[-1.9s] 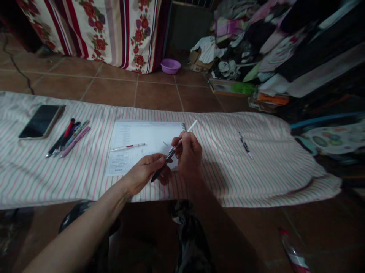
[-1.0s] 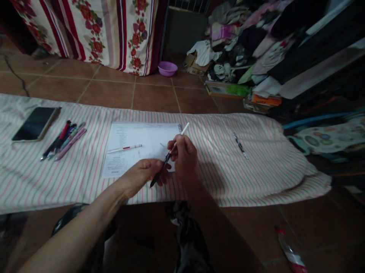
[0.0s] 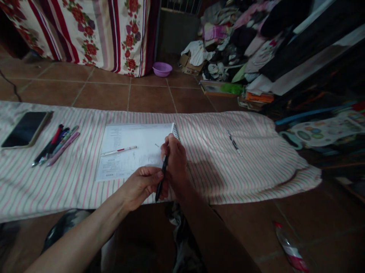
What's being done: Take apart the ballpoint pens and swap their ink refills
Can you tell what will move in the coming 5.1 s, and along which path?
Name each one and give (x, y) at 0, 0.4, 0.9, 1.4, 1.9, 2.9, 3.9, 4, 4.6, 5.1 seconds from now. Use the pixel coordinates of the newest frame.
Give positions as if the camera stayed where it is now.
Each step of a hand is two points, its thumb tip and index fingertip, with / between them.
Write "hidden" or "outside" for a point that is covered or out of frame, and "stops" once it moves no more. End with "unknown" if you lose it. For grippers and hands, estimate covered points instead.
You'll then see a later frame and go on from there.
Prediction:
black pen with pink top: (163, 175) (160, 176) (159, 175) (160, 174) (163, 171) (161, 180) (162, 184) (160, 183) (157, 182) (161, 179)
white ink refill: (172, 133) (171, 134) (170, 133) (170, 134) (172, 133) (169, 134) (167, 136) (165, 137) (164, 136) (169, 137)
left hand: (166, 173)/(166, 182) (168, 175)/(165, 186) (161, 171)/(166, 183) (164, 173)/(165, 183) (168, 173)/(168, 184) (167, 177)/(164, 189) (169, 187)/(165, 199) (168, 187)/(165, 199) (163, 186)/(162, 196) (164, 187)/(164, 198)
right hand: (171, 134)/(166, 145) (170, 136)/(165, 145) (169, 136)/(164, 144) (169, 137)/(164, 145) (170, 137)/(164, 145) (169, 137)/(165, 147) (167, 138)/(162, 149) (166, 139)/(162, 150) (163, 140)/(159, 150) (170, 134)/(162, 142)

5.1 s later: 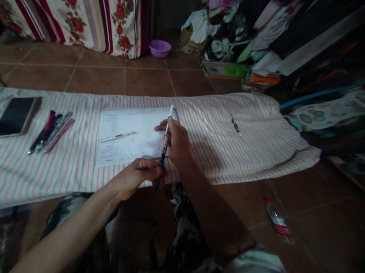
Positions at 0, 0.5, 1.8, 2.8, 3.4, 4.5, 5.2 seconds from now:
black pen with pink top: (162, 162) (156, 157) (135, 140) (129, 133) (134, 135) (209, 120) (211, 124)
white ink refill: (169, 119) (179, 117) (162, 125) (156, 127) stops
left hand: (165, 169)/(165, 179) (160, 164)/(159, 175) (140, 145)/(146, 147) (132, 137)/(138, 135) (136, 138)/(141, 142) (150, 150)/(154, 155) (150, 150)/(153, 156)
right hand: (170, 116)/(162, 125) (179, 115)/(171, 119) (166, 127)/(166, 128) (153, 132)/(152, 136) (146, 134)/(144, 141) (205, 122)/(202, 123) (214, 130)/(214, 124)

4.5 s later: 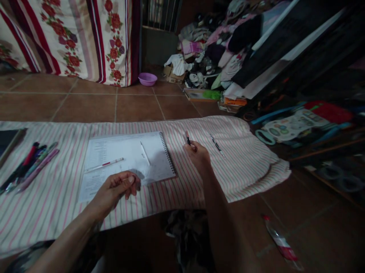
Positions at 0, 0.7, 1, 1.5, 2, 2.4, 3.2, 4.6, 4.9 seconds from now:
white pen with red band: (105, 165) (105, 165) (105, 165) (105, 165) (105, 165) (105, 165) (107, 163) (107, 161) (112, 160)
left hand: (137, 178)/(141, 183) (136, 179)/(140, 184) (135, 179)/(139, 185) (135, 180)/(139, 186) (135, 180)/(139, 186) (136, 179)/(138, 189) (104, 168)/(108, 164) (106, 165)/(107, 160) (110, 165)/(111, 159)
right hand: (188, 145)/(186, 145) (197, 150)/(197, 145) (196, 150)/(197, 148) (197, 150)/(199, 149) (194, 148)/(198, 146) (172, 147)/(171, 145) (146, 153)/(148, 154) (148, 152)/(147, 147) (147, 152)/(145, 146)

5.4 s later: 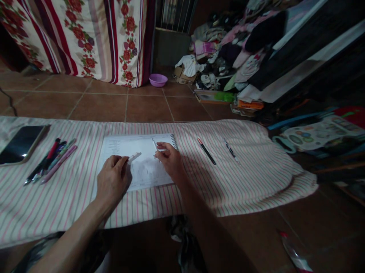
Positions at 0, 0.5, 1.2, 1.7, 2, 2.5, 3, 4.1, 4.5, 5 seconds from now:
white ink refill: (156, 148) (160, 148) (161, 146) (159, 147) (158, 148) (158, 148) (159, 147) (162, 148) stops
left hand: (127, 165)/(128, 158) (130, 165)/(131, 161) (130, 166)/(134, 162) stops
right hand: (157, 152)/(157, 145) (161, 150)/(161, 142) (165, 150)/(160, 146) (164, 151)/(159, 149) (163, 151)/(158, 150) (163, 151)/(158, 150) (164, 151)/(159, 150) (166, 153)/(162, 151) (166, 153)/(162, 151) (170, 151)/(164, 150)

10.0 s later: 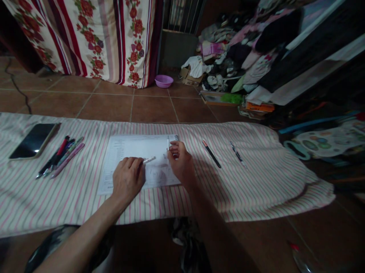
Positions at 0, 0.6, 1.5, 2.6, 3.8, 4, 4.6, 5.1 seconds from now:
white ink refill: (168, 149) (166, 151) (166, 149) (156, 153) hidden hidden hidden hidden
white pen with red band: (143, 162) (144, 162) (145, 162) (143, 164) (141, 165) (141, 165) (134, 158) (134, 159)
right hand: (169, 152)/(170, 144) (167, 152)/(167, 148) (165, 148)/(167, 149) (155, 157)/(154, 157) (156, 155)/(152, 154) (155, 154)/(152, 154) (168, 150)/(166, 147) (172, 154)/(169, 152)

